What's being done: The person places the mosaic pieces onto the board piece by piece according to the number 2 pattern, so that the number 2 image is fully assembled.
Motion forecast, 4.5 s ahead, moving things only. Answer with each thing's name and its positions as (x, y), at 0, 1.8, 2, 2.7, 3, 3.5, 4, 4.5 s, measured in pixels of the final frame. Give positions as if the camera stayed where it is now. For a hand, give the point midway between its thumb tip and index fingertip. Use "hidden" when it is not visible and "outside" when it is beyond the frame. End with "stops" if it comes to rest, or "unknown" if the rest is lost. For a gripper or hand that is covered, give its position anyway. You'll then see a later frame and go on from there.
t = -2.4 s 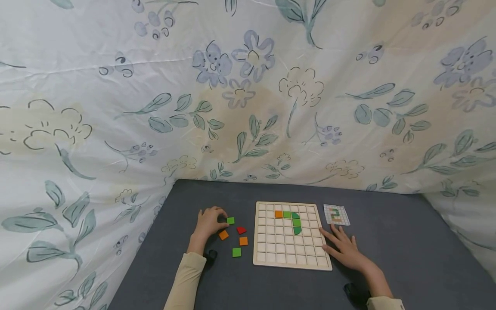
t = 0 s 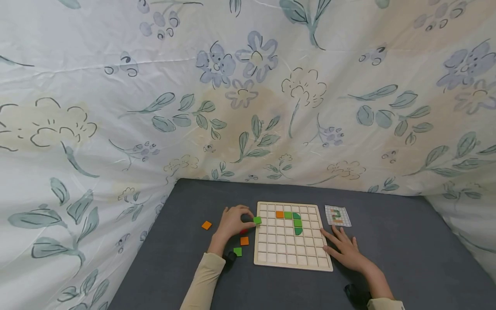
green square tile: (257, 220) (284, 227) (286, 228) (290, 230) stops
left hand: (256, 223) (284, 229) (285, 230) (289, 232) stops

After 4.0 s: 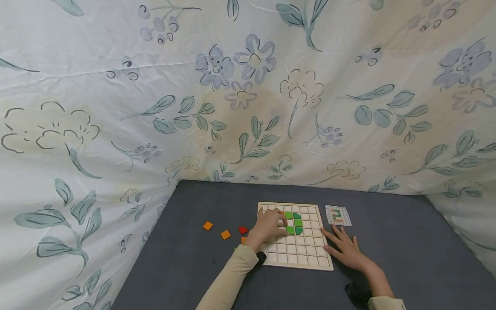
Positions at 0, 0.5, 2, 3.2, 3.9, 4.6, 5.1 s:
left hand: (290, 233) (289, 232) (279, 228) (257, 228) (250, 231) (244, 232) (243, 230)

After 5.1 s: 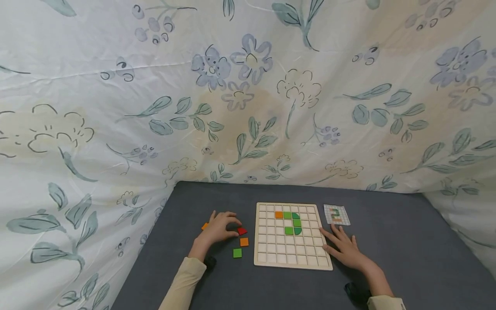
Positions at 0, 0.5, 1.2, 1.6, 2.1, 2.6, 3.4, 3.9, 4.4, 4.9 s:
red quarter-circle tile: (242, 231) (242, 231) (242, 231) (242, 231) (247, 228) (258, 226) (272, 228) (277, 228) stops
left hand: (241, 232) (244, 233) (244, 235) (243, 234) (249, 231) (259, 231) (274, 232) (280, 233) stops

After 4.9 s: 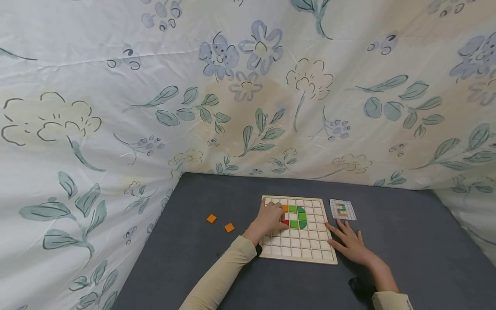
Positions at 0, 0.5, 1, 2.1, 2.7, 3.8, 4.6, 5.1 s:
left hand: (287, 227) (286, 227) (282, 225) (263, 224) (255, 228) (245, 242) (244, 249) (245, 248)

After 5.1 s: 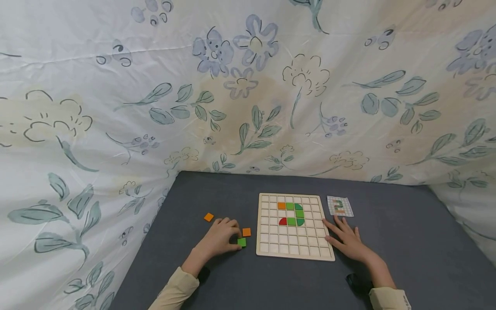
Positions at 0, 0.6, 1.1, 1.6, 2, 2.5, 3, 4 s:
green square tile: (242, 242) (252, 239) (262, 237) (271, 234) (278, 231) (282, 230) stops
left hand: (242, 246) (253, 243) (264, 240) (273, 237) (280, 234) (284, 234) stops

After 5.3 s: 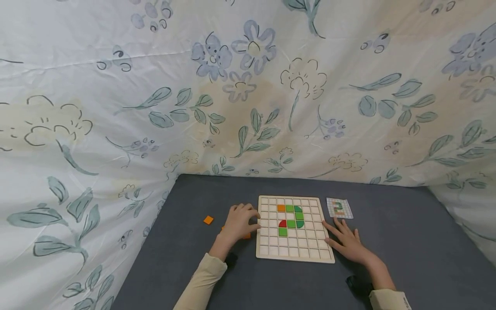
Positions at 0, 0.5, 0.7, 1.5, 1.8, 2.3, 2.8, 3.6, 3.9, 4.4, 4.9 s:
orange square tile: (208, 220) (208, 220) (208, 220) (208, 220) (208, 220) (208, 220) (209, 221) (211, 222) (215, 221) (223, 217) (234, 220)
left hand: (262, 224) (249, 223) (243, 222) (223, 220) (216, 220) (210, 221) (209, 222) (211, 224) (215, 224) (222, 221) (233, 223)

